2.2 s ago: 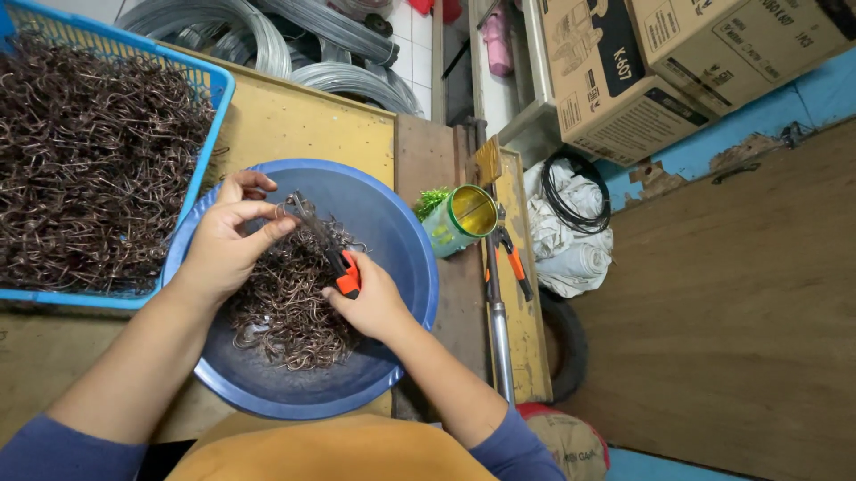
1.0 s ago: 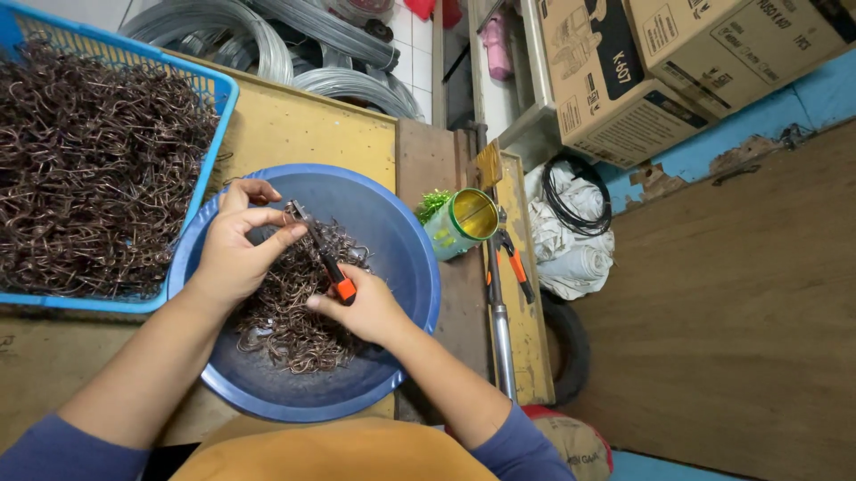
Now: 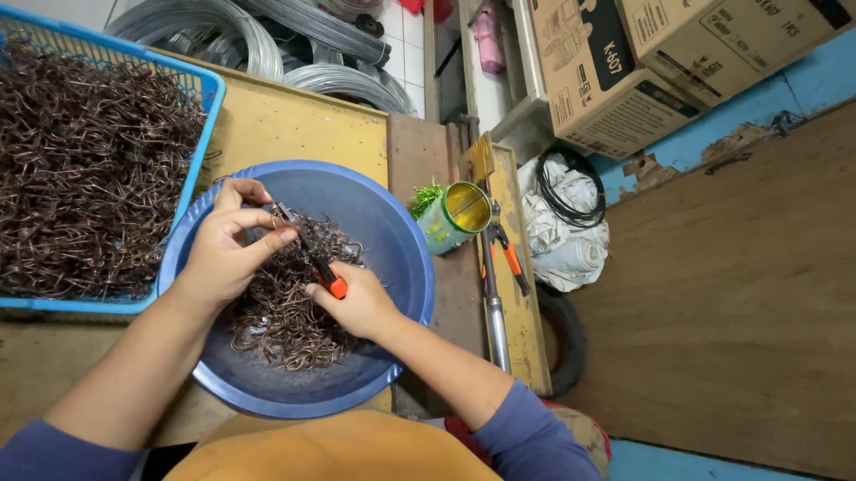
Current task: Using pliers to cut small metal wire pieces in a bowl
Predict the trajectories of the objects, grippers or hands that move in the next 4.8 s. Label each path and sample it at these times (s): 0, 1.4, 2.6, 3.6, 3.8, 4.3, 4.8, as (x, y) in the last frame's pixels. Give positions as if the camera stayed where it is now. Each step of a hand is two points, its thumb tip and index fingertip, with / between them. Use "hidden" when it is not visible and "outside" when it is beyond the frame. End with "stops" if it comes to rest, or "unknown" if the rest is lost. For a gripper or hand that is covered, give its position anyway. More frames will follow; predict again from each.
orange and black pliers: (322, 266) (320, 262) (339, 242) (354, 230) (351, 233) stops
small bent wire piece: (280, 220) (266, 211) (266, 200) hidden hidden hidden hidden
left hand: (295, 233)/(286, 235) (284, 222)/(277, 214) (280, 222)/(279, 216) (208, 176)/(165, 142) (144, 181)/(77, 163) (127, 189)/(85, 189) (110, 192)/(64, 189)
right hand: (314, 291)/(325, 287) (315, 298)/(323, 287) (336, 281)/(331, 271) (359, 271)/(361, 216) stops

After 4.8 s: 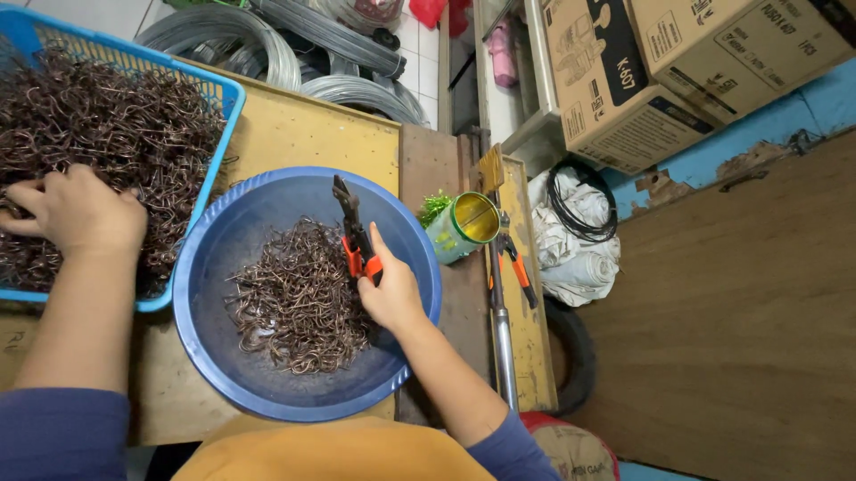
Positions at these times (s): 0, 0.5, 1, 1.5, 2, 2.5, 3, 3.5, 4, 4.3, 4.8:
small bent wire piece: hidden hidden hidden hidden (113, 144) (225, 167) (319, 218) (310, 209) (297, 215) (284, 209) (271, 214)
left hand: (133, 192)/(91, 189) (140, 171)/(131, 169) (141, 148)/(138, 139) (132, 188)/(141, 129) (110, 151)/(106, 129) (200, 179)/(227, 164) (313, 231)/(308, 210) (303, 221)/(307, 214) (296, 218)/(289, 200) (276, 202)/(272, 187) (259, 200)/(262, 183)
right hand: (367, 280)/(372, 222) (369, 280)/(375, 223) (369, 279)/(374, 221) (371, 278)/(376, 221) (367, 278)/(375, 223) (368, 278)/(374, 221) (366, 274)/(377, 224) (368, 274)/(377, 224) (362, 276)/(358, 248) (370, 279)/(369, 272) (358, 280)/(366, 272)

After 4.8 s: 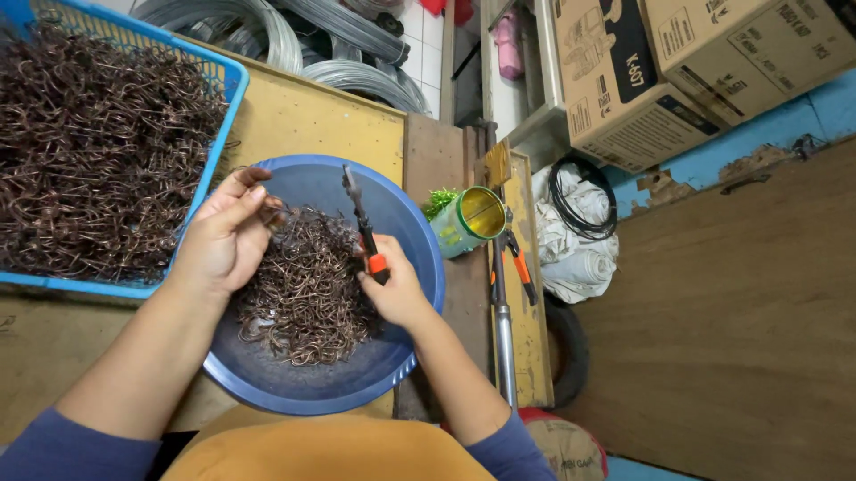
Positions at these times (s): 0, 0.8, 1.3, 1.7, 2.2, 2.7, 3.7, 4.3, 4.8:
orange and black pliers: (369, 240) (345, 255) (343, 254) (343, 255) (346, 254) (356, 246) (350, 255) stops
small bent wire piece: (274, 207) (273, 216) (271, 217) (271, 216) (274, 210) (287, 186) (285, 207) stops
left hand: (262, 192)/(266, 174) (242, 189)/(249, 167) (243, 189)/(247, 167) (245, 191)/(246, 166) (251, 189)/(254, 162) (286, 192)/(267, 148) (279, 202)/(278, 189) (277, 209)/(287, 203) (274, 210)/(281, 198)
right hand: (361, 276)/(369, 268) (361, 298)/(362, 281) (360, 300)/(362, 283) (356, 299)/(357, 284) (361, 296)/(364, 283) (365, 286)/(371, 276) (367, 301)/(366, 284) (374, 302)/(362, 280) (357, 300)/(378, 223)

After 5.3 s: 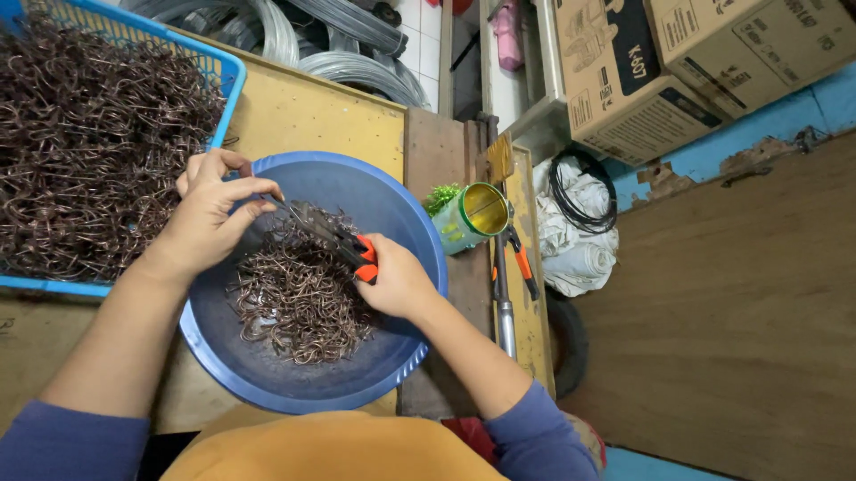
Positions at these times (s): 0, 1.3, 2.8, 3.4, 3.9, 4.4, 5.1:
orange and black pliers: (346, 246) (339, 258) (376, 229) (370, 236) stops
left hand: (273, 204)/(277, 189) (275, 208)/(277, 195) (168, 178)/(169, 167) (167, 174)/(153, 164) (157, 161)/(128, 154) (135, 160)/(147, 135) (251, 182)/(251, 169)
right hand: (364, 281)/(359, 245) (358, 292)/(363, 282) (363, 248)/(391, 193) (421, 235)/(385, 278) (357, 274)/(400, 273) (357, 261)/(389, 279) (362, 250)/(366, 280)

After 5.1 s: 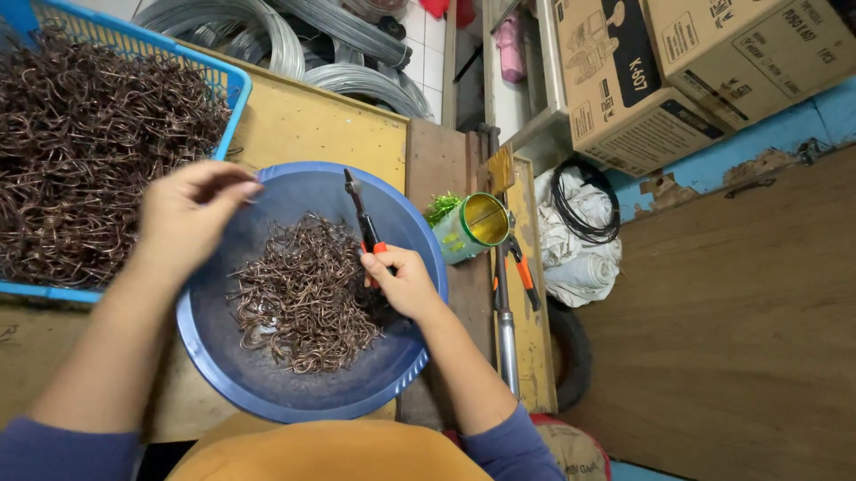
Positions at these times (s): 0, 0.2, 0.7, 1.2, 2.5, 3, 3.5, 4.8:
orange and black pliers: (370, 237) (372, 236) (371, 239) (375, 249) (391, 232) (375, 240) (369, 243) (357, 256)
small bent wire piece: (254, 191) (317, 208) (320, 206) (325, 197) (330, 227) (308, 195) (310, 196) (316, 178)
left hand: (255, 189)/(255, 176) (316, 204)/(332, 194) (329, 213)/(327, 203) (323, 219)/(327, 207) (337, 239)/(339, 225) (292, 186)/(294, 196) (288, 181)/(295, 191) (312, 212)/(303, 193)
right hand: (363, 256)/(367, 287) (362, 254)/(365, 282) (350, 268)/(349, 258) (369, 269)/(379, 252) (374, 259)/(383, 252) (377, 281)/(382, 265) (375, 284)/(383, 268) (361, 290)/(358, 282)

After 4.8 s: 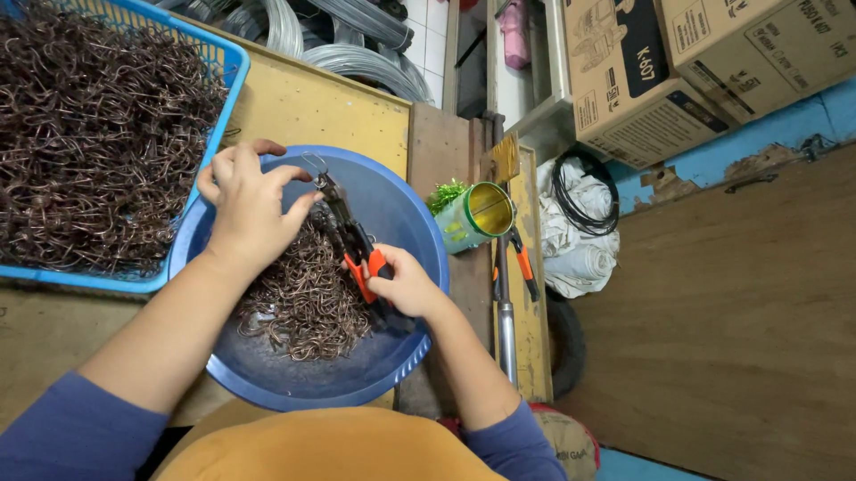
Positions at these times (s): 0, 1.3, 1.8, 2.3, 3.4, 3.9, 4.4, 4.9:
small bent wire piece: (316, 166) (313, 177) (318, 180) (323, 185) (319, 190) (330, 209) (319, 201) (322, 193)
left hand: (311, 201)/(302, 181) (299, 168)/(312, 169) (301, 170)/(316, 175) (307, 174)/(323, 176) (315, 191)/(310, 189) (340, 211)/(330, 217) (315, 197)/(307, 205) (313, 192)/(312, 201)
right hand: (360, 282)/(357, 273) (359, 288)/(360, 277) (363, 288)/(348, 268) (352, 290)/(347, 276) (368, 280)/(371, 244) (344, 281)/(356, 253) (366, 282)/(373, 240) (366, 285)/(373, 242)

